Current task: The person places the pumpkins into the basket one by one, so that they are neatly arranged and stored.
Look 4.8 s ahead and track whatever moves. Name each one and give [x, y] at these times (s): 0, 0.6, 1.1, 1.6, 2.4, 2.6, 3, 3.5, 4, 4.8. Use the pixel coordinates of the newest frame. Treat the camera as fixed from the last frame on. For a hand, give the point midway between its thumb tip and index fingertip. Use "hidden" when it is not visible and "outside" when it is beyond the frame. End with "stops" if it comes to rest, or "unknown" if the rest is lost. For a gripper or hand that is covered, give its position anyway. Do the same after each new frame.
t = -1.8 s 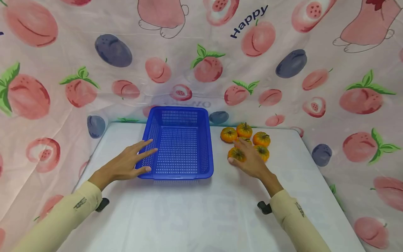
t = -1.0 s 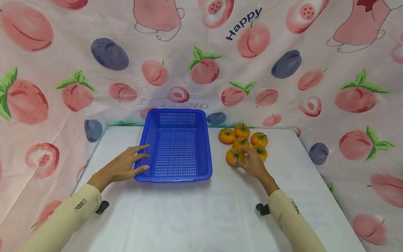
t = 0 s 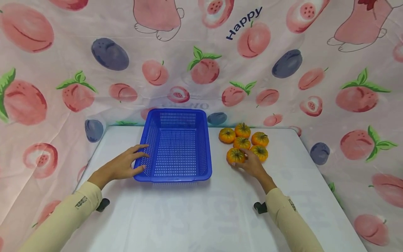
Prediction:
small orange pumpkin: [236, 157] [236, 157] [236, 156] [235, 150] [228, 139] [224, 139] [215, 137] [204, 136] [197, 133] [186, 124]
right hand: [237, 156] [237, 157] [238, 155] [238, 150] [231, 139] [226, 139] [217, 137] [206, 136] [199, 132] [188, 123]

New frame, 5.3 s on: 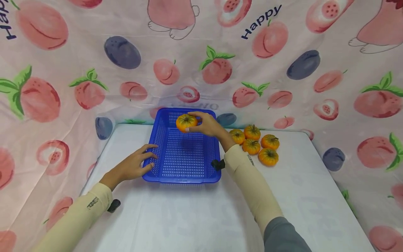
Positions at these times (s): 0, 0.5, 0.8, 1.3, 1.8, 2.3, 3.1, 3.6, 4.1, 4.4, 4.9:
small orange pumpkin: [186, 123] [183, 126] [182, 129] [181, 134] [178, 134] [175, 131] stops
right hand: [188, 122] [185, 124] [184, 127] [183, 133] [180, 132] [178, 130] [177, 128] [179, 117] [204, 115] [226, 126] [255, 141]

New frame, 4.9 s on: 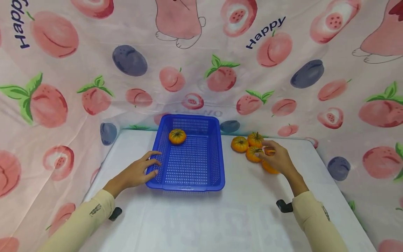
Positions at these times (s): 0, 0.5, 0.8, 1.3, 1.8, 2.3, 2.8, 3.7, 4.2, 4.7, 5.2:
small orange pumpkin: [270, 166] [270, 166] [273, 165] [273, 164] [273, 164] [274, 165] [274, 166] [273, 163] [272, 157] [267, 153] [261, 149]
right hand: [259, 148] [275, 158] [275, 162] [275, 163] [275, 163] [274, 163] [274, 164] [274, 161] [272, 156] [266, 151] [261, 146]

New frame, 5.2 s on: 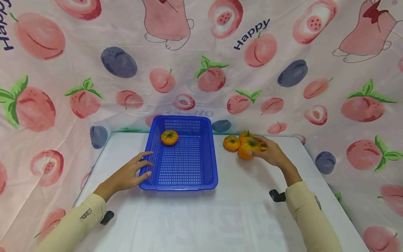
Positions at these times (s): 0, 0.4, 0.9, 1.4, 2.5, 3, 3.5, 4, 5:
small orange pumpkin: [251, 146] [245, 144] [237, 140] [226, 139] [203, 137] [195, 136] [186, 136] [180, 138] [171, 145]
right hand: [251, 144] [246, 142] [237, 139] [226, 138] [204, 136] [195, 135] [187, 135] [181, 135] [172, 143]

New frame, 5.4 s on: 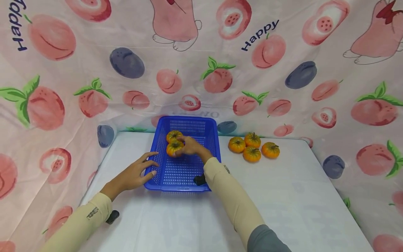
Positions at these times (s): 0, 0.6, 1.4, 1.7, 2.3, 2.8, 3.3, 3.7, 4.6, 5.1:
right hand: [177, 146] [175, 149] [175, 151] [176, 151] [177, 138] [190, 130] [215, 133] [228, 140] [252, 148] [254, 153]

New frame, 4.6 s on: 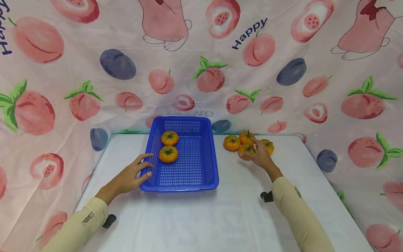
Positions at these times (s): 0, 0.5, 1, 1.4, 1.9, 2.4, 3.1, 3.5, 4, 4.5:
small orange pumpkin: [247, 151] [247, 152] [247, 151] [248, 152] [248, 152] [249, 150] [248, 144] [247, 141] [244, 138] [240, 136]
right hand: [247, 146] [249, 151] [249, 151] [249, 151] [249, 151] [249, 149] [249, 143] [246, 140] [244, 138] [240, 135]

